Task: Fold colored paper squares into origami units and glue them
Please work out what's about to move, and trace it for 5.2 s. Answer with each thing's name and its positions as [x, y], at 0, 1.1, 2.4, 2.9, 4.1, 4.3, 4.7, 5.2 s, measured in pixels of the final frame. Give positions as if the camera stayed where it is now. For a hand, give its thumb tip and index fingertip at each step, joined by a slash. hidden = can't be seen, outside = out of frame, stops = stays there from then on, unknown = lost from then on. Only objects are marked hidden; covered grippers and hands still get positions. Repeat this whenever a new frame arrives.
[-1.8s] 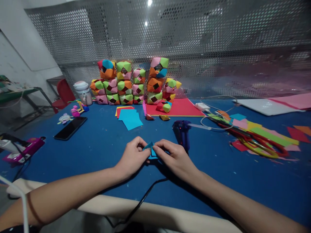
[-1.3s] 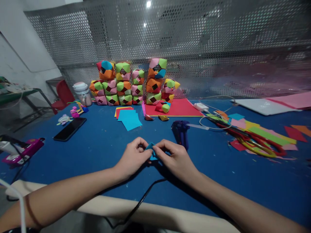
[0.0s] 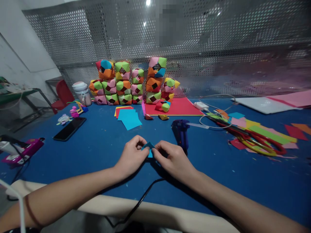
small blue folded origami unit: [150, 150] [148, 151] [150, 152] [150, 153] [151, 155] [150, 154] [146, 148] [152, 142]
left hand: [147, 149]/[147, 147] [146, 149]/[146, 148] [149, 144]/[152, 149] [149, 147]/[152, 150] [151, 150]/[152, 150] [151, 148]/[149, 149] [144, 146]/[145, 146] [136, 130]/[136, 130]
right hand: [155, 150]/[157, 156] [155, 149]/[157, 157] [156, 149]/[158, 154] [155, 150]/[157, 155] [154, 147]/[154, 151] [155, 147]/[155, 151] [155, 146]/[154, 146] [159, 144]/[156, 145]

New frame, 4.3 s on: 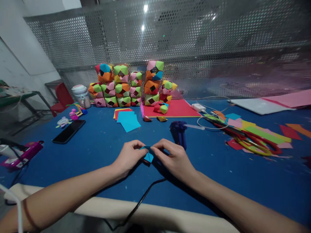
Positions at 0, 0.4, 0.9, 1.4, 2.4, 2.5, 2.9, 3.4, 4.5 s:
small blue folded origami unit: [148, 155] [145, 150] [149, 143] [144, 137] stops
blue paper square: [130, 123] [130, 123] [130, 123] [129, 122] [145, 140] [145, 142] [148, 154] [147, 154] [148, 166]
left hand: [150, 150]/[148, 150] [143, 148]/[144, 147] [134, 131]/[135, 132] [130, 130]/[128, 130] [137, 136]/[138, 140] [140, 141]/[140, 141] [142, 152]/[144, 155] [138, 145]/[139, 136] [134, 160]/[142, 162]
right hand: [154, 148]/[153, 153] [153, 148]/[152, 148] [157, 146]/[154, 146] [147, 156]/[144, 145] [155, 139]/[157, 142] [155, 140]/[156, 143] [162, 146]/[153, 146] [155, 148]/[157, 149] [156, 162]/[153, 163]

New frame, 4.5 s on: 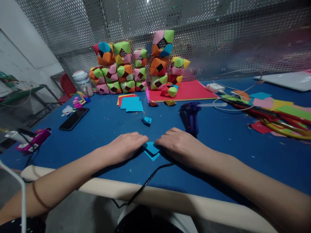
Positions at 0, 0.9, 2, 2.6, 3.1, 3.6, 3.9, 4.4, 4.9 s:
blue paper square: [152, 150] [151, 135] [154, 142] [151, 147] stops
left hand: [137, 145]/[145, 146] [144, 131]/[139, 135] [140, 138]/[143, 140] [137, 140]/[141, 142] stops
right hand: [161, 146]/[158, 148] [157, 133]/[158, 131] [162, 139]/[159, 137] [159, 145]/[155, 146] [159, 151]/[157, 152] stops

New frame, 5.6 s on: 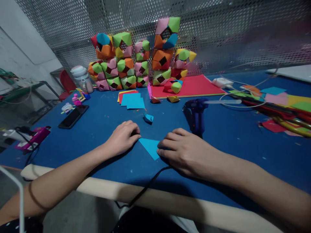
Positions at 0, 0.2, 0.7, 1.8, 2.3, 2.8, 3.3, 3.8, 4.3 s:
blue paper square: [152, 147] [153, 148] [157, 153] [161, 141] [157, 139] [154, 137] [154, 125] [150, 124] [148, 123]
left hand: [140, 135]/[139, 136] [146, 137]/[152, 139] [153, 154]/[153, 155] [155, 145]/[155, 137] unknown
right hand: [165, 158]/[159, 156] [165, 158]/[160, 156] [170, 152]/[159, 148] [172, 136]/[168, 138] unknown

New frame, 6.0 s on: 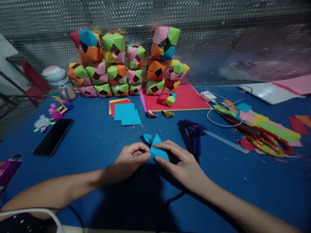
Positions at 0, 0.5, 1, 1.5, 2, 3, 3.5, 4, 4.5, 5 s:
blue paper square: [157, 151] [156, 150] [153, 152] [152, 148] [159, 153] [154, 157] [154, 158] [154, 162] [154, 163] [156, 159]
left hand: [153, 154]/[150, 155] [152, 155]/[149, 154] [152, 157]/[148, 154] [149, 154]/[147, 146] [159, 168]/[155, 156] [152, 156]/[151, 151] [152, 155]/[152, 152] [152, 155]/[153, 155] [152, 151]/[153, 152] [150, 150]/[149, 149]
right hand: [158, 155]/[153, 148] [156, 158]/[151, 147] [159, 159]/[149, 149] [160, 152]/[156, 142] [159, 154]/[169, 163] [158, 154]/[156, 156] [157, 154]/[154, 155] [158, 153]/[158, 152] stops

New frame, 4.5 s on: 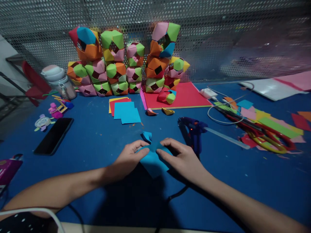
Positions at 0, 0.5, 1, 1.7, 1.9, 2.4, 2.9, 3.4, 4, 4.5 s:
blue paper square: [154, 161] [156, 157] [153, 146] [152, 154] [151, 153] [154, 160] [155, 161] [156, 162] [156, 162] [153, 155]
left hand: [152, 149]/[153, 150] [150, 148]/[148, 147] [148, 147]/[142, 145] [150, 154]/[149, 149] [148, 153]/[148, 147] [152, 158]/[156, 149] [150, 155]/[155, 148] [147, 159]/[151, 164] [149, 162]/[155, 157] [150, 150]/[148, 147]
right hand: [158, 150]/[159, 149] [158, 148]/[159, 148] [160, 146]/[159, 145] [159, 150]/[157, 144] [159, 149]/[158, 145] [158, 153]/[155, 150] [158, 153]/[151, 148] [161, 155]/[152, 154] [165, 153]/[157, 150] [158, 151]/[158, 146]

